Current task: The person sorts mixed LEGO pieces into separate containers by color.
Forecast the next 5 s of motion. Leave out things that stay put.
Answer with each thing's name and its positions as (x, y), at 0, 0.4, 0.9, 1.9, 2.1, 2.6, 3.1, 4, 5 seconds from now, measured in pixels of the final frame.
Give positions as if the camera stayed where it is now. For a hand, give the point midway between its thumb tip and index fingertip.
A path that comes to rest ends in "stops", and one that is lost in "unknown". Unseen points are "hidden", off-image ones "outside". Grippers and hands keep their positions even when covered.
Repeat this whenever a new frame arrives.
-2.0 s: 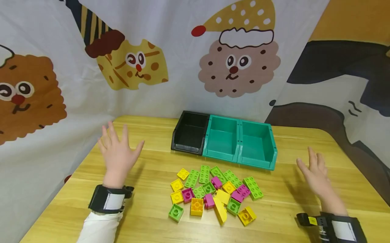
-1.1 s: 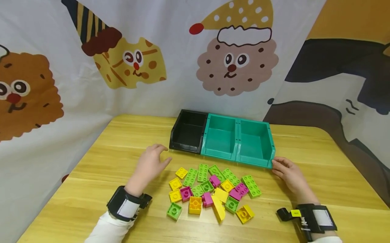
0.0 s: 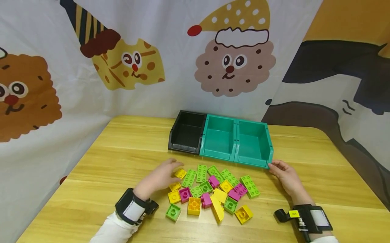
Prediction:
small yellow LEGO brick: (180, 173) (183, 175) (180, 174) (180, 172) (179, 169) (176, 158) (179, 141) (191, 139) (193, 142)
left hand: (184, 174) (184, 177) (182, 175) (182, 174) (181, 172) (179, 159) (182, 141) (193, 139) (193, 143)

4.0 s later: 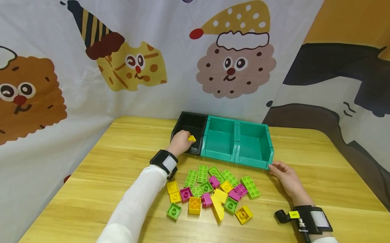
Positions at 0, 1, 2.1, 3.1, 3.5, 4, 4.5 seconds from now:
left hand: (194, 140) (194, 144) (198, 135) (186, 151) (186, 168) (182, 186) (182, 193)

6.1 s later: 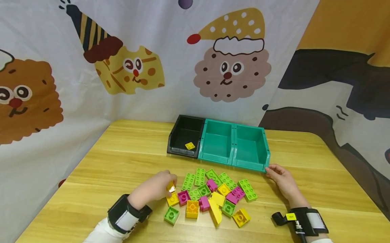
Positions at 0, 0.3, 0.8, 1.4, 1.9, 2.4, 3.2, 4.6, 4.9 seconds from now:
small yellow LEGO brick: (171, 188) (170, 184) (173, 175) (171, 160) (176, 148) (181, 143) (185, 142) hidden hidden
left hand: (175, 194) (174, 190) (177, 178) (174, 162) (181, 149) (186, 143) stops

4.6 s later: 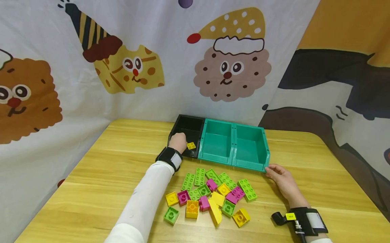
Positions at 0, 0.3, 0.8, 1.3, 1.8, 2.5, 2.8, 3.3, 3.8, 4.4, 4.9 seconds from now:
small yellow LEGO brick: (172, 198) (172, 198) (172, 198) (172, 198) (172, 198) (175, 197) (175, 198) (175, 196) (174, 183) (174, 167) (179, 148)
left hand: (185, 141) (187, 141) (192, 142) (189, 158) (183, 175) (180, 197) (179, 200) (178, 200) (179, 188) (181, 168) (185, 142)

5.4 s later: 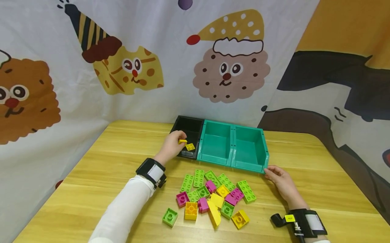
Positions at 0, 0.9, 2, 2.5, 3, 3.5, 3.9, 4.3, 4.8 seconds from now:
left hand: (187, 141) (183, 143) (187, 139) (188, 141) (190, 163) (187, 176) (185, 185) (179, 213) (177, 216)

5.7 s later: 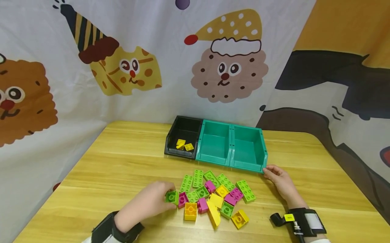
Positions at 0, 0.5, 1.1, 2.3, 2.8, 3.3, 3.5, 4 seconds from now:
square green LEGO brick: (172, 198) (178, 181) (190, 160) (210, 147) (210, 149) stops
left hand: (178, 203) (183, 184) (195, 161) (208, 149) (209, 152) (209, 152) (210, 151) (217, 140)

